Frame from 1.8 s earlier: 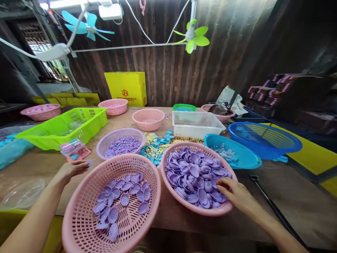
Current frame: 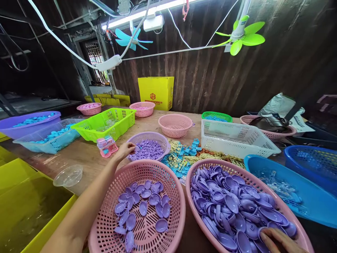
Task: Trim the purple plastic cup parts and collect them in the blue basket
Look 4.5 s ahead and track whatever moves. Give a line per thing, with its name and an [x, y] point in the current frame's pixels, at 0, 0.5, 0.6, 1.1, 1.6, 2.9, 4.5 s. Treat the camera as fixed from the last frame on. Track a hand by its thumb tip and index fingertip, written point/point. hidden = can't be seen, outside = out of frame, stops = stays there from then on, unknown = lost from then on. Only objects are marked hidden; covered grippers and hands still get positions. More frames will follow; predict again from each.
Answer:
purple plastic cup part: hidden hidden hidden hidden hidden [233, 246] [241, 237]
purple plastic cup part: hidden hidden hidden hidden hidden [289, 240] [316, 247]

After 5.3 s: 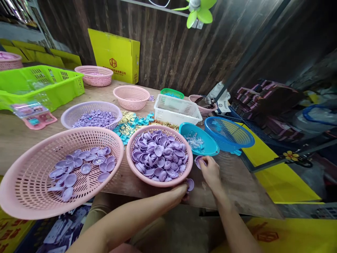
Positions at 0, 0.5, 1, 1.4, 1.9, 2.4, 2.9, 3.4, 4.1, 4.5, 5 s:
purple plastic cup part: [189, 185] [192, 184] [197, 184] stops
purple plastic cup part: [199, 162] [197, 176] [192, 174] [192, 174] [192, 174] [192, 174] hidden hidden hidden hidden hidden
purple plastic cup part: hidden hidden hidden hidden [185, 152] [184, 153] [202, 167] [198, 169] hidden hidden hidden
handful of purple cup parts: hidden hidden hidden hidden [167, 144] [165, 143] [200, 182] [192, 175] hidden hidden hidden
handful of purple cup parts: hidden hidden hidden hidden hidden hidden hidden hidden [169, 150] [164, 143] [155, 148]
handful of purple cup parts: hidden hidden hidden hidden hidden hidden hidden hidden [184, 152] [188, 161] [176, 155]
left hand: [192, 183]/[194, 184] [198, 181]/[200, 170] [180, 172]/[187, 159] [160, 146]/[159, 147] [164, 146]/[169, 146] [168, 145]/[164, 146] [195, 185]/[196, 186] [190, 193]/[197, 186] [170, 156]/[170, 157] [161, 142]/[163, 142] [161, 141]/[159, 144]
right hand: [199, 161]/[198, 162] [198, 179]/[197, 177] [185, 150]/[182, 146] [190, 145]/[190, 148] [183, 154]/[184, 154] [179, 152]/[179, 152] [201, 162]/[203, 169] [197, 167]/[197, 165] [186, 154]/[181, 149] [189, 153]/[187, 148] [173, 156]/[170, 155]

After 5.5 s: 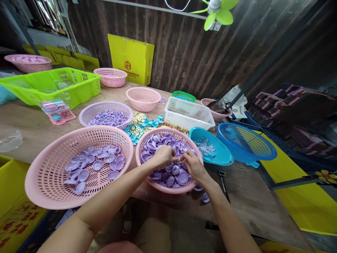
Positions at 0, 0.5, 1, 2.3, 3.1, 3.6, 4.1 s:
handful of purple cup parts: [172, 156] [164, 153] hidden [166, 148] [201, 198] hidden hidden
handful of purple cup parts: [185, 161] [174, 157] [193, 159] [182, 168] [217, 178] [207, 177] hidden
left hand: [178, 159]/[175, 159] [166, 158]/[167, 160] [128, 121]/[130, 118] [172, 149]/[169, 151] [200, 202]/[200, 202] unknown
right hand: [183, 160]/[181, 162] [170, 158]/[168, 161] [186, 155]/[189, 160] [180, 170]/[177, 164] [213, 175]/[216, 181] [211, 175]/[208, 174] [199, 164]/[198, 164]

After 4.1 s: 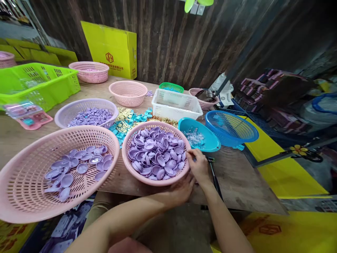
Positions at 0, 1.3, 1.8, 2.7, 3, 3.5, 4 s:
handful of purple cup parts: hidden [171, 159] [200, 166] [198, 168] [197, 167] [197, 167] hidden
right hand: [188, 154]/[187, 154] [169, 160]/[169, 161] [189, 151]/[191, 155] [202, 158]/[199, 160] [199, 152]/[198, 151] [172, 157]/[170, 157] [167, 151]/[167, 151]

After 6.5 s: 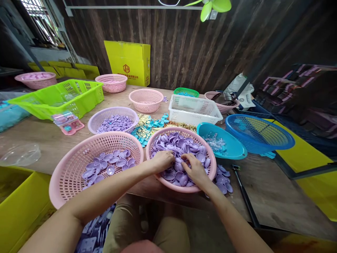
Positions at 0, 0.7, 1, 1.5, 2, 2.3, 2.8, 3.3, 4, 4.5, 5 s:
purple plastic cup part: [186, 163] [209, 161] [218, 174] hidden hidden hidden hidden hidden hidden hidden hidden
handful of purple cup parts: hidden hidden hidden hidden [191, 160] [182, 162] [184, 162] [179, 161] [232, 171] [221, 173] [222, 169]
left hand: [171, 163]/[172, 164] [181, 161]/[190, 157] [173, 164]/[184, 164] [177, 157]/[182, 153] [178, 154]/[179, 158] [173, 155]/[181, 156] [175, 165]/[178, 159] [174, 152]/[175, 157] [215, 213]/[228, 212] unknown
right hand: [183, 161]/[180, 159] [211, 155]/[208, 155] [217, 167]/[215, 168] [180, 164]/[177, 158] [192, 160]/[186, 161] [179, 165]/[176, 158] [184, 163]/[177, 158] [176, 163]/[174, 159] [231, 169]/[227, 170] [226, 171]/[223, 168] [236, 167]/[235, 163]

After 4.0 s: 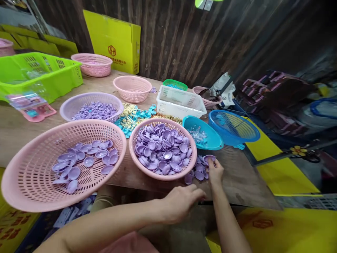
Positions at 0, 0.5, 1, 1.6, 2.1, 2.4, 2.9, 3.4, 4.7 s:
handful of purple cup parts: [210, 160] [200, 162] [201, 159] [201, 159] [201, 159] [201, 159] hidden hidden hidden
handful of purple cup parts: hidden hidden hidden hidden hidden [173, 156] [181, 151] [182, 148] hidden
right hand: [209, 158]/[205, 159] [205, 160]/[202, 158] [213, 156]/[213, 153] [173, 154]/[174, 156] [173, 157]/[168, 154] [171, 156]/[170, 157] [177, 149]/[182, 149] [179, 149]/[181, 150] [169, 154]/[169, 155]

